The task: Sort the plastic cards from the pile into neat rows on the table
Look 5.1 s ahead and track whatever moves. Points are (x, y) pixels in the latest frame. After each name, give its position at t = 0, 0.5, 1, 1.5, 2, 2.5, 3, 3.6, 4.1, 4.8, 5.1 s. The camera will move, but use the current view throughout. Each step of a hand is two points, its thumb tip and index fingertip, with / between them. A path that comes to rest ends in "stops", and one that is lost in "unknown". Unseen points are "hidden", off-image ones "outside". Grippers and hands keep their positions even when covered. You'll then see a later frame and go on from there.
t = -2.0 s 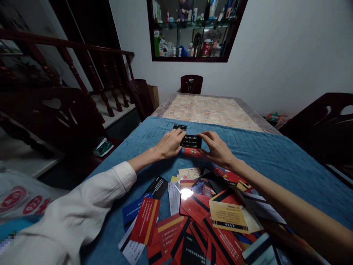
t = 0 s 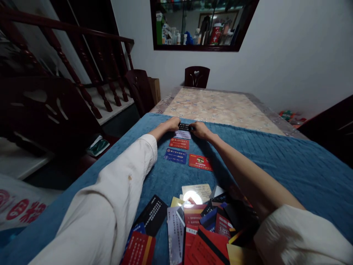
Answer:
gold card: (243, 256) (243, 256) (243, 256) (243, 256) (243, 256) (243, 256) (243, 256) (250, 257) (247, 236) stops
left hand: (175, 129)/(179, 129) (174, 129)/(180, 129) (174, 129)/(179, 127) (180, 133)/(183, 132) (193, 159)/(201, 155) (232, 238)/(231, 217) outside/(241, 257) outside (226, 243)/(236, 251) (222, 239)/(239, 242) (223, 240)/(239, 241)
right hand: (192, 131)/(188, 128) (192, 131)/(188, 128) (196, 131)/(189, 126) (201, 133)/(194, 129) (217, 155)/(207, 152) (254, 245)/(236, 215) outside/(248, 255) outside outside/(253, 243) (273, 260)/(255, 245) (271, 263)/(254, 247)

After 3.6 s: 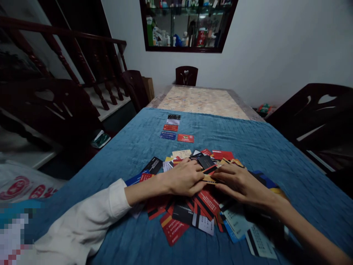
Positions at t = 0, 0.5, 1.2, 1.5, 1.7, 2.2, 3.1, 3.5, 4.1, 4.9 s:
gold card: (209, 178) (209, 170) (209, 169) (209, 170) (208, 170) (208, 169) (209, 166) (209, 164) (205, 158) (188, 139)
left hand: (205, 185)/(202, 183) (195, 171)/(201, 175) (194, 171)/(203, 172) (195, 172)/(203, 171) (195, 172)/(204, 170) (195, 172)/(206, 167) (194, 168)/(204, 161) (193, 167)/(204, 158) (192, 163)/(201, 150) (178, 144)/(186, 131)
right hand: (215, 184)/(211, 184) (223, 179)/(209, 168) (219, 175)/(209, 167) (217, 175)/(207, 167) (217, 177)/(206, 167) (216, 177)/(205, 167) (217, 172)/(209, 157) (219, 172)/(210, 157) (216, 165)/(207, 151) (197, 145)/(192, 134)

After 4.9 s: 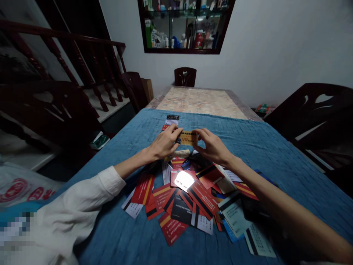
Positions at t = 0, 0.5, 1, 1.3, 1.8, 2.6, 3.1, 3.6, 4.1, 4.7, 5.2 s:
gold card: (187, 138) (183, 140) (182, 142) (177, 139) (166, 129) (161, 117) stops
left hand: (177, 143)/(185, 131) (174, 145)/(179, 137) (174, 147)/(179, 139) (169, 144)/(175, 136) (158, 134)/(163, 128) (154, 120)/(158, 117) (155, 118)/(158, 116) (154, 120)/(157, 119) (154, 120)/(158, 120) (153, 120)/(156, 116) (163, 125)/(168, 123)
right hand: (195, 144)/(191, 134) (190, 145)/(184, 135) (189, 147)/(184, 139) (184, 145)/(179, 137) (173, 135)/(168, 126) (166, 121)/(165, 116) (166, 119)/(165, 118) (165, 120)/(165, 119) (164, 119)/(164, 119) (168, 118)/(167, 114) (177, 124)/(174, 121)

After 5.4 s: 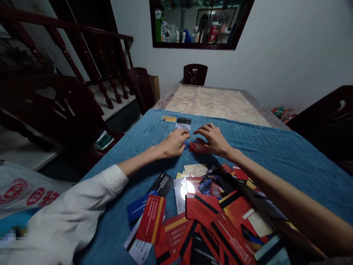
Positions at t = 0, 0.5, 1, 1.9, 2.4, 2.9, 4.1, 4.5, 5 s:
red card with white lettering: (206, 210) (206, 210) (206, 210) (211, 200) (210, 186) (214, 182) (216, 186) (215, 185) (209, 181)
left hand: (185, 145)/(191, 140) (205, 216)/(210, 205) (206, 216)/(208, 203) (208, 212)/(208, 202) (198, 185)/(205, 189) (201, 187)/(208, 191) (207, 190)/(212, 189) (206, 189)/(210, 191) (198, 178)/(203, 178)
right hand: (197, 138)/(193, 134) (216, 195)/(207, 187) (229, 202)/(217, 196) (221, 217)/(215, 201) (225, 194)/(219, 192) (226, 189)/(223, 190) (225, 188)/(218, 188) (221, 188)/(215, 188) (221, 190)/(214, 178)

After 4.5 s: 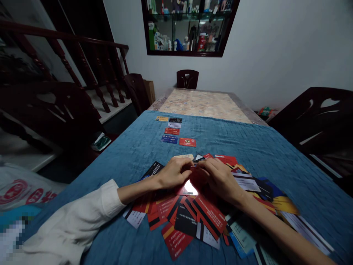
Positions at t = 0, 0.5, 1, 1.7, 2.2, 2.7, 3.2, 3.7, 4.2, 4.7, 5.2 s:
red card with white lettering: (197, 169) (194, 167) (193, 163) (196, 146) (195, 129) (191, 122) stops
left hand: (190, 171)/(193, 173) (184, 164)/(188, 164) (184, 162)/(186, 159) (188, 153)/(194, 142) (187, 134)/(190, 129) (185, 125)/(186, 122) (185, 124)/(185, 122) (183, 124)/(184, 123) (183, 124)/(184, 123) (183, 124)/(185, 124) (191, 136)/(197, 132)
right hand: (200, 168)/(196, 170) (202, 172)/(196, 163) (205, 169)/(198, 157) (203, 154)/(199, 142) (200, 136)/(199, 128) (197, 127)/(195, 123) (196, 125)/(194, 122) (195, 125)/(193, 124) (193, 125)/(193, 124) (196, 124)/(193, 122) (202, 130)/(198, 126)

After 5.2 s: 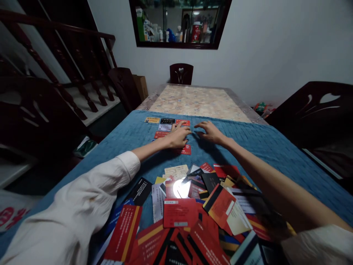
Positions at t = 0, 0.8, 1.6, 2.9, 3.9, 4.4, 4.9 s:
red-orange card with black stripe: (220, 205) (220, 205) (208, 200) (202, 181) (205, 180) (212, 190) (210, 191)
left hand: (185, 141)/(192, 137) (228, 229)/(218, 198) (204, 217)/(201, 200) unknown
right hand: (197, 133)/(193, 128) (226, 199)/(212, 185) (217, 207)/(206, 190) (218, 188)/(208, 183) (223, 183)/(217, 181) (231, 191)/(217, 186) (224, 199)/(213, 199)

